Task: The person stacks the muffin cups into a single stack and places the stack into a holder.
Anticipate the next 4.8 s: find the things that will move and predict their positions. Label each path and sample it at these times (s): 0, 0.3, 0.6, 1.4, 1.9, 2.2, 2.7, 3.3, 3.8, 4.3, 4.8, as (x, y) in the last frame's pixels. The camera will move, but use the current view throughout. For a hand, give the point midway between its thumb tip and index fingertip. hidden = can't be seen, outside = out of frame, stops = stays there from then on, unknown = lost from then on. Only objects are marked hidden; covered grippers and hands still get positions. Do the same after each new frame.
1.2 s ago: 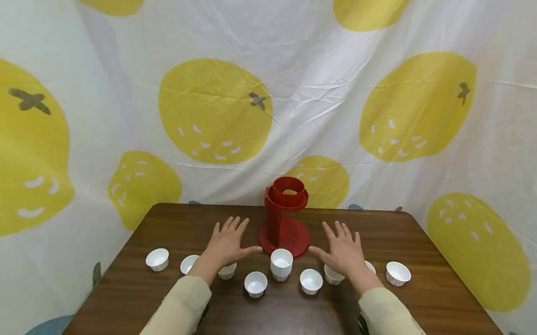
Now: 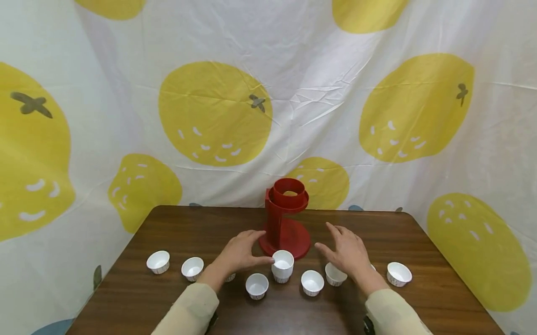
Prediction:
left hand: (273, 241) (279, 247) (283, 250) (285, 255) stops
right hand: (322, 229) (324, 227) (326, 226) (355, 211) (384, 213) (396, 223) (406, 248) (401, 261) (397, 264) (395, 266) (395, 262)

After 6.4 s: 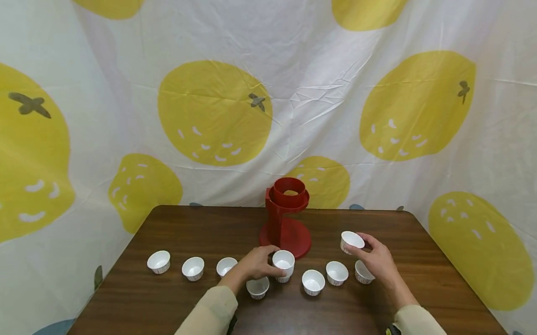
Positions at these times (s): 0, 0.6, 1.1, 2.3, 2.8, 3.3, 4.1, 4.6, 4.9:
white paper muffin cup: (352, 242) (330, 240) (310, 242) (286, 252) (284, 256) (284, 261) stops
right hand: (349, 236) (329, 234) (309, 236) (287, 246) (283, 250) (285, 255) (296, 246) (310, 239) (323, 234)

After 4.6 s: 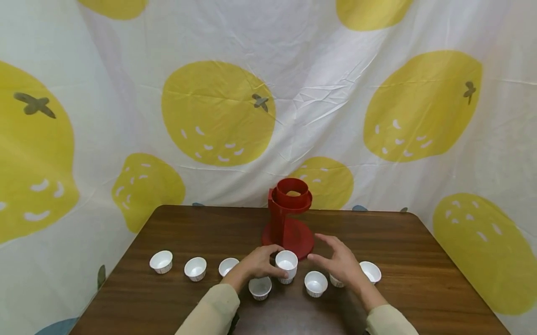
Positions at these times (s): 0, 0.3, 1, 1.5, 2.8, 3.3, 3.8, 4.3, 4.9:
white paper muffin cup: (370, 273) (370, 273) (370, 273) (370, 273) (370, 273) (370, 274) (370, 270) (364, 263) (350, 254)
right hand: (312, 240) (326, 235) (354, 235) (371, 245) (367, 264) (367, 265) (366, 261) (361, 254) (348, 246)

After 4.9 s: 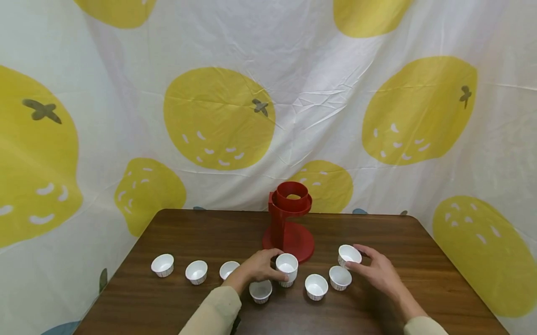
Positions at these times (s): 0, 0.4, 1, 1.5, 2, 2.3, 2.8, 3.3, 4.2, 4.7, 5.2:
white paper muffin cup: (349, 256) (334, 253) (309, 248) (295, 251) (288, 256) (287, 260) stops
right hand: (348, 249) (334, 245) (310, 241) (296, 244) (290, 249) (288, 255) (288, 257) (296, 253) (324, 250) (337, 254) (344, 264)

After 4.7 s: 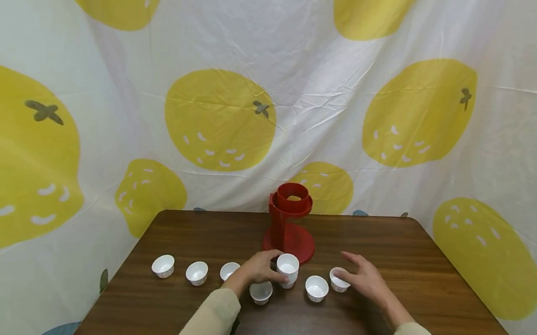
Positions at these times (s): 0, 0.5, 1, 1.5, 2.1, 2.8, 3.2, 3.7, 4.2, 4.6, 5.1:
white paper muffin cup: (340, 280) (340, 280) (340, 280) (341, 278) (338, 270) (328, 260) (322, 257) (313, 253) (299, 250) (292, 252) (288, 257)
right hand: (337, 255) (345, 266) (341, 270) (340, 272) (336, 262) (327, 253) (323, 250) (313, 247) (301, 244) (294, 246) (291, 251)

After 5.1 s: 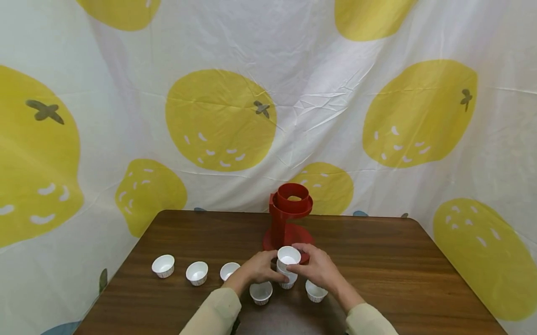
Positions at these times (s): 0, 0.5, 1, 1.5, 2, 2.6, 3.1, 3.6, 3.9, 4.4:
right hand: (291, 251) (288, 258) (289, 260) (297, 258) (308, 258) (321, 265) (322, 273) (320, 277) stops

